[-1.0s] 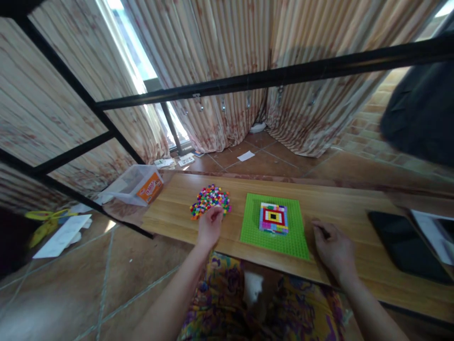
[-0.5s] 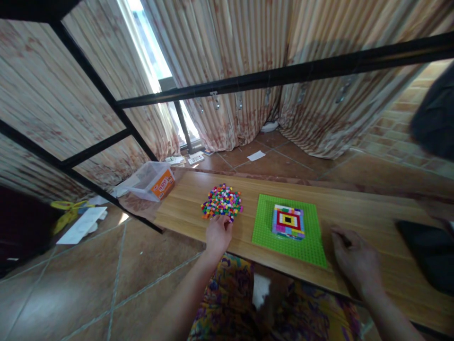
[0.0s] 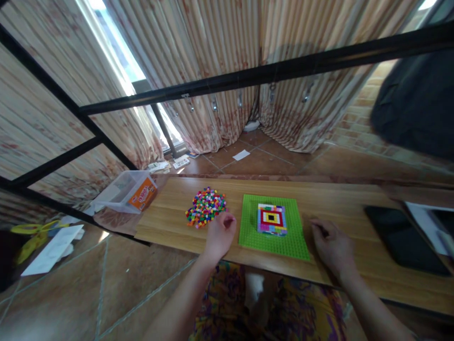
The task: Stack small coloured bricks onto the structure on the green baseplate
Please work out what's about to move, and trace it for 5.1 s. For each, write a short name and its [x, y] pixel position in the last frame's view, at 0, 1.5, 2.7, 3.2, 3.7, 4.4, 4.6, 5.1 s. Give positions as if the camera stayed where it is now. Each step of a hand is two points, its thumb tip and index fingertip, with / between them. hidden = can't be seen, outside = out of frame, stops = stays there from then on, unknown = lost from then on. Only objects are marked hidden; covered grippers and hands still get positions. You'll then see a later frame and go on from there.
small dark brick: [228, 223] [265, 206] hidden hidden hidden hidden hidden hidden
small purple brick: hidden hidden hidden hidden [218, 223] [225, 220] [234, 219] [261, 205]
left hand: [233, 222]/[235, 223] [263, 206]/[266, 211] [263, 207]/[267, 205] [244, 203]/[248, 202] [218, 228]/[217, 227] [225, 225]/[228, 220] [234, 222]/[236, 217] [258, 206]/[264, 205]

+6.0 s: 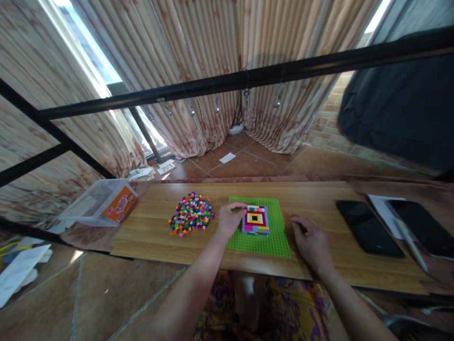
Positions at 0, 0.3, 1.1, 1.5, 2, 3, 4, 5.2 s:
small pale brick: hidden hidden hidden hidden hidden [206, 227] [244, 209] hidden
left hand: [245, 211]/[248, 207] [244, 212]/[246, 203] [246, 206]/[250, 206] [245, 206]/[250, 206] [195, 232]/[199, 230] [205, 230]/[207, 230] [242, 210]/[245, 211] [244, 205]/[249, 205]

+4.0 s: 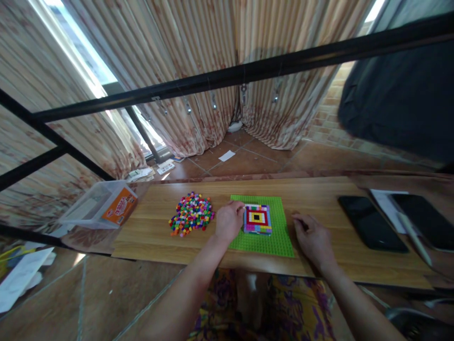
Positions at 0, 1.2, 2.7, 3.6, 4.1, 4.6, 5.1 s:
small red brick: hidden hidden [204, 231] [223, 224] [242, 213] [247, 210] [247, 210]
left hand: [242, 209]/[245, 209] [244, 204]/[250, 203] [206, 233]/[205, 233] [224, 228]/[229, 223] [241, 213]/[242, 212] [245, 211]/[248, 209] [246, 212]/[244, 205]

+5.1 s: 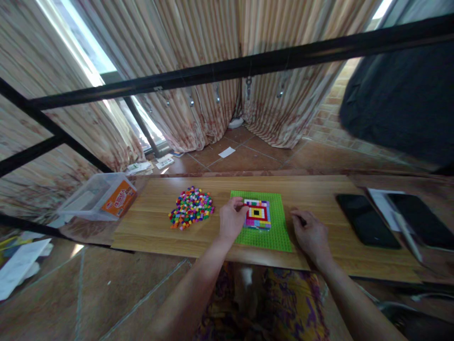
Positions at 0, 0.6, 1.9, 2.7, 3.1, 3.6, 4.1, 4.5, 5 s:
small yellow brick: hidden hidden hidden hidden [225, 210] [249, 204] [247, 201] hidden hidden
left hand: [245, 207]/[244, 200] [244, 202]/[247, 199] [228, 203]/[234, 202] [208, 216]/[208, 215] [222, 210]/[224, 210] [248, 206]/[250, 206] [245, 209]/[249, 199] [248, 201]/[253, 198] [249, 202]/[254, 200]

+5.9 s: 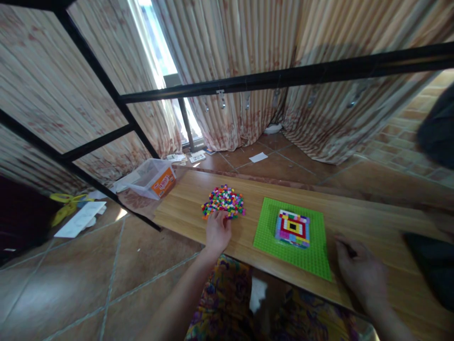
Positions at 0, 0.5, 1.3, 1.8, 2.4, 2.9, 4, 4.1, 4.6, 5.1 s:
left hand: [227, 220]/[230, 216] [233, 218]/[236, 216] [279, 219]/[282, 220] [286, 219]/[288, 222] [283, 216]/[286, 219] [284, 216]/[284, 206] [247, 214]/[249, 212] [227, 222]/[228, 219] stops

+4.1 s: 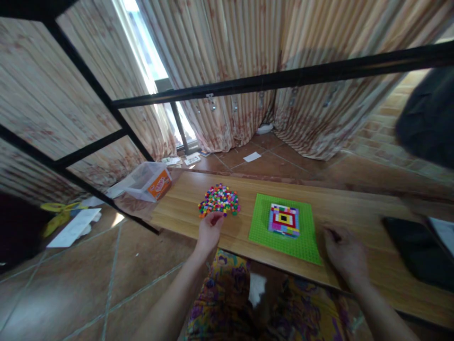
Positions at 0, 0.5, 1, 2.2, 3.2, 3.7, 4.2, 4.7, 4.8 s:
left hand: [222, 219]/[224, 216] [220, 219]/[223, 214] [221, 216]/[224, 213] [258, 212]/[261, 211] [265, 207]/[269, 206] [272, 208]/[275, 204] [272, 206]/[274, 204] [224, 220]/[228, 217] [229, 219]/[232, 216]

